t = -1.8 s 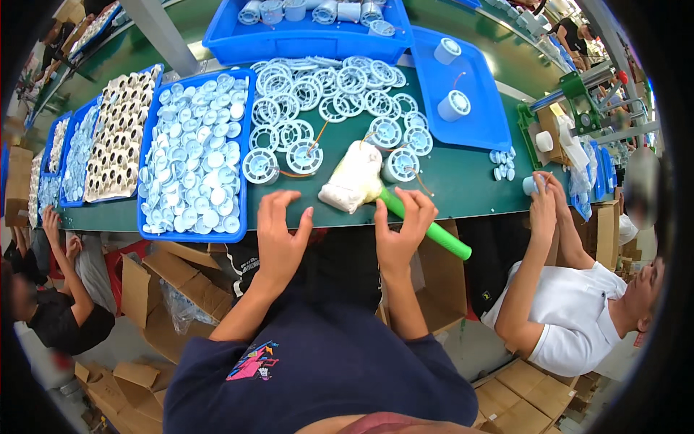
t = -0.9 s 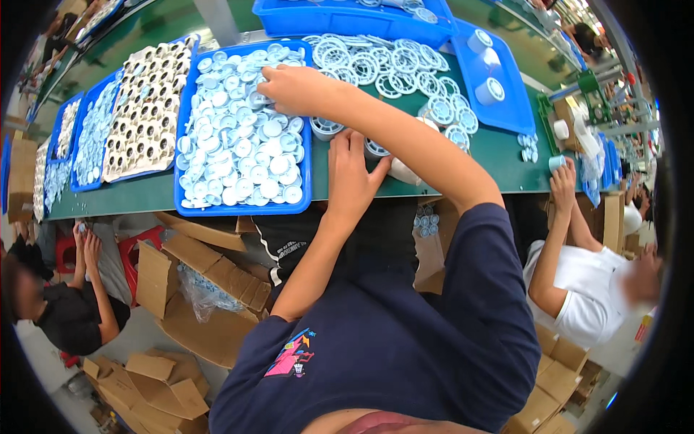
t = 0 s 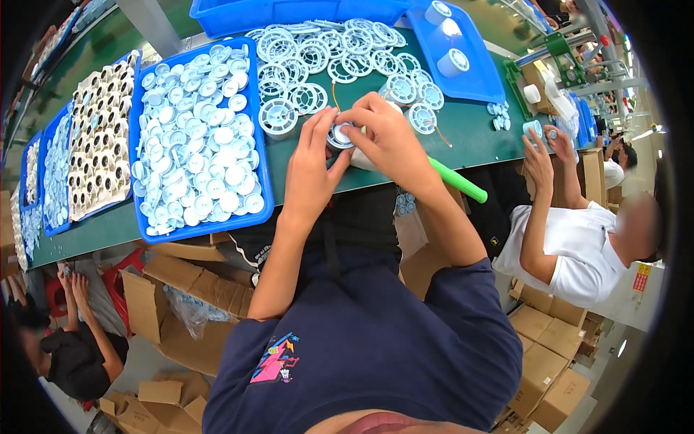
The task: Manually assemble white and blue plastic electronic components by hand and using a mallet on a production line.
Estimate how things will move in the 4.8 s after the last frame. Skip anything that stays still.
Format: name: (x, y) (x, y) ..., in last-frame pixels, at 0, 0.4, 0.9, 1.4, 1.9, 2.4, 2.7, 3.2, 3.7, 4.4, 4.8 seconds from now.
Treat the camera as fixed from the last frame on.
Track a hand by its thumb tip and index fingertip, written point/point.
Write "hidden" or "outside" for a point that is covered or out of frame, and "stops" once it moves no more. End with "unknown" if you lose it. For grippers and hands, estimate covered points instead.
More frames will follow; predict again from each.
green-handled mallet with wrapped white head: (371, 155) (371, 155) (371, 155) (371, 155) (371, 155) (371, 155) (395, 146) (393, 96) (403, 162) (371, 116) (398, 92)
light blue slotted plastic ring: hidden (354, 61) (384, 123) (384, 133) (337, 131) (341, 130) (340, 132) (336, 129) (340, 126) (351, 140) (349, 139)
left hand: (347, 153)/(334, 109) (347, 151)/(342, 112) (343, 150)/(333, 110) (345, 148)/(325, 111) (343, 152)/(328, 116) (347, 149)/(328, 109) (352, 151)/(328, 113) (351, 149)/(324, 112) (344, 151)/(323, 108) (353, 158)/(316, 112) (351, 159)/(319, 116)
right hand: (346, 129)/(342, 121) (360, 76)/(356, 64) (395, 117)/(390, 103) (378, 149)/(385, 116) (336, 151)/(339, 117) (342, 147)/(342, 116) (411, 163)/(419, 144) (414, 133)/(418, 134) (411, 185)/(420, 165) (389, 148)/(402, 124) (413, 123)/(422, 125)

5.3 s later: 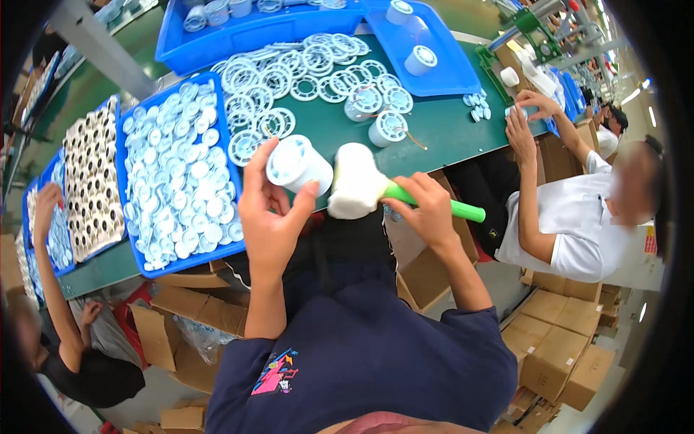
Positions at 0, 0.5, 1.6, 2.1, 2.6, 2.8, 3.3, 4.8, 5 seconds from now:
green-handled mallet with wrapped white head: (372, 186) (371, 170) (327, 156) stops
light blue cylindrical housing with wire: (298, 166) (396, 23) (407, 35) stops
light blue cylindrical housing with wire: (246, 149) (246, 149) (246, 149) (285, 164) (289, 168) stops
small white round cap: hidden hidden hidden hidden hidden hidden (209, 105) (292, 157) (290, 158)
light blue slotted plastic ring: (286, 159) (395, 22) (411, 30) stops
light blue slotted plastic ring: hidden hidden hidden hidden hidden hidden hidden (282, 87) (341, 129)
left hand: (317, 179)/(279, 138) (398, 39)/(388, 12) (283, 170)/(226, 151) (308, 168)/(266, 140) (312, 171)/(276, 145) (312, 174)/(277, 146) (311, 173)/(278, 147) (314, 177)/(280, 151) (312, 178)/(279, 153)
right hand: (386, 200)/(399, 181) (365, 189)/(373, 167) (310, 127)/(304, 118) (235, 129)/(224, 128) (216, 130)/(199, 123) (217, 126)/(199, 120) (215, 107)/(208, 99) (289, 103)/(298, 91) (354, 137)/(347, 119)

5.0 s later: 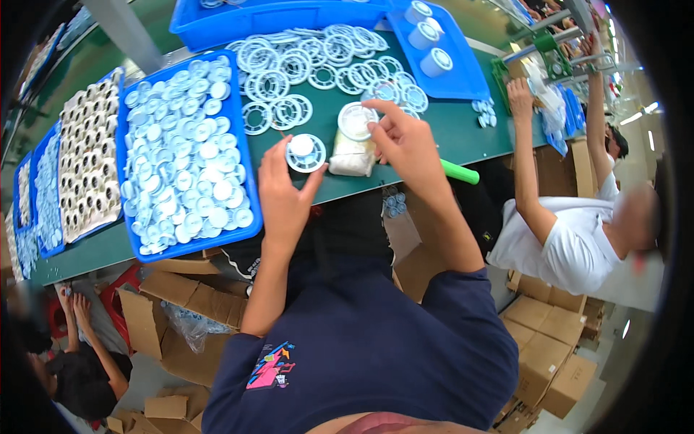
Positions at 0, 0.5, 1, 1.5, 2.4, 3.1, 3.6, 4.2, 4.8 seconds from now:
green-handled mallet with wrapped white head: (362, 152) (362, 152) (362, 152) (362, 152) (375, 140) (386, 122) (383, 167) (316, 144) (382, 135)
small white round cap: (303, 145) (305, 145) (306, 145) (314, 153) (314, 151) (317, 152) (314, 148) stops
light blue slotted plastic ring: (358, 120) (361, 135) (304, 145) (313, 153) (314, 151) (317, 152) (314, 148) stops
left hand: (323, 168)/(292, 139) (325, 167)/(294, 139) (319, 167)/(294, 145) (325, 167)/(296, 144) (337, 167)/(297, 138) (337, 168)/(298, 139) (326, 169)/(281, 127) (333, 164)/(267, 127) (327, 165)/(271, 129)
right hand: (370, 130)/(364, 111) (370, 156)/(372, 140) (299, 164)/(302, 127) (304, 170)/(314, 135) (383, 163)/(389, 133) (391, 150)/(395, 142) (385, 193)/(382, 149) (327, 171)/(322, 116) (384, 161)/(388, 132)

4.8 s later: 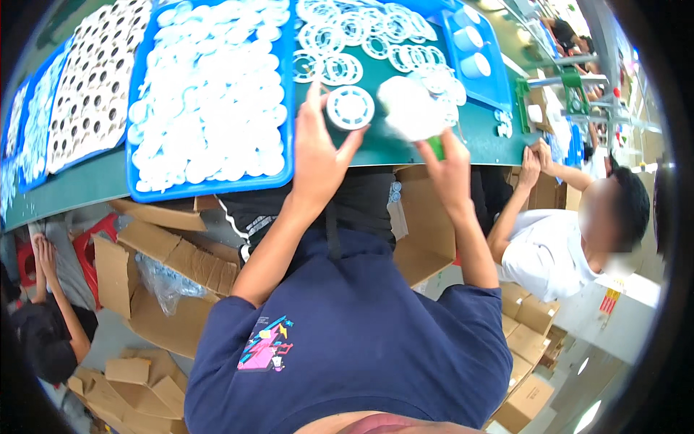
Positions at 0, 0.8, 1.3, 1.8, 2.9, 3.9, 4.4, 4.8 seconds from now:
green-handled mallet with wrapped white head: (418, 115) (397, 122) (397, 122) (404, 125) (396, 127) (400, 125) (407, 128) (403, 123)
light blue cylindrical housing with wire: (349, 110) (428, 88) (467, 74) (473, 75) stops
small white round cap: (350, 107) (430, 84) (469, 71) (483, 74) (483, 74) hidden hidden hidden
light blue slotted plastic ring: (350, 107) (438, 85) (472, 71) (480, 74) stops
left hand: (363, 130)/(317, 79) (401, 118)/(395, 65) (391, 127)/(398, 94) (264, 14)/outside outside unknown
right hand: (416, 139)/(426, 113) (413, 99)/(441, 64) (460, 74)/(477, 72) (400, 146)/(409, 139) (390, 139)/(398, 132) (398, 125)/(405, 134) (405, 120)/(410, 131) (401, 128)/(406, 132)

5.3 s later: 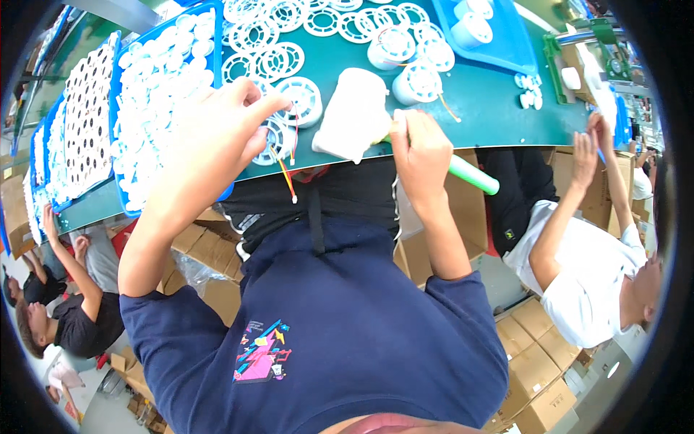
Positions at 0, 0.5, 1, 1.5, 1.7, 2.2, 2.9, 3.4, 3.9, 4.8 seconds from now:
green-handled mallet with wrapped white head: (367, 119) (372, 111) (334, 114) stops
light blue cylindrical housing with wire: (271, 141) (277, 125) (290, 131) (294, 144) (295, 150) (306, 160) (312, 154) (313, 147) stops
small white round cap: hidden hidden hidden hidden (222, 43) (261, 85) (320, 152) stops
left hand: (256, 134)/(281, 105) (276, 164)/(245, 123) (318, 151)/(274, 110) (318, 159)/(274, 124) (320, 166)/(288, 131) (326, 177)/(304, 136) (326, 171)/(308, 125) (333, 159)/(298, 124) (336, 151)/(297, 119) (336, 152)/(299, 122)
right hand: (393, 119)/(400, 127) (414, 105)/(418, 104) (234, 71)/(221, 67) (210, 85)/(206, 73) (214, 57)/(213, 36) (372, 103)/(357, 85) (322, 171)/(318, 158) (301, 83)/(294, 69) (202, 61)/(186, 64) (289, 5)/outside

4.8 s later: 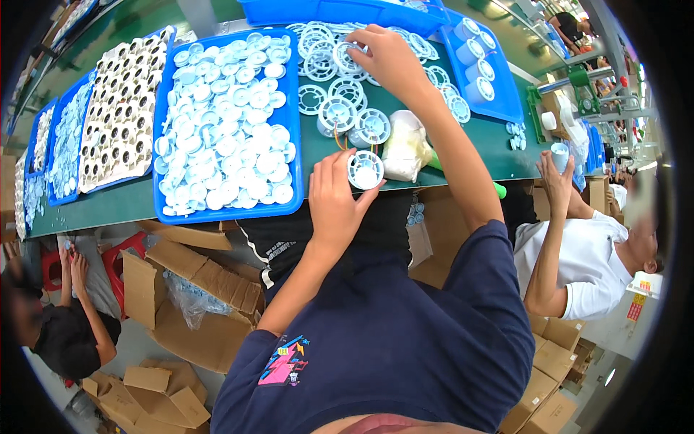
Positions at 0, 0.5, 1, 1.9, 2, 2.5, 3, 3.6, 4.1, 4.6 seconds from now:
light blue cylindrical housing with wire: (364, 171) (357, 171) (358, 171) (358, 176) (359, 175) (355, 185) (355, 187) (356, 186) (353, 184) (354, 177)
light blue slotted plastic ring: (349, 55) (416, 136) (415, 152) (407, 151) (385, 174) (375, 175) (382, 143) (356, 183) (355, 181) (355, 175)
left hand: (378, 182)/(352, 154) (372, 182)/(348, 150) (372, 182)/(347, 150) (368, 191)/(343, 159) (364, 192)/(343, 159) (360, 201)/(341, 165) (362, 202)/(340, 167) (361, 201)/(339, 167) (369, 197)/(338, 164) (369, 194)/(337, 160)
right hand: (350, 52)/(350, 40) (420, 135)/(425, 122) (419, 170)/(412, 141) (395, 174)/(408, 149) (376, 193)/(392, 156) (357, 195)/(377, 151) (367, 163)/(381, 126) (345, 201)/(360, 164) (342, 197)/(361, 162) (423, 176)/(434, 151)

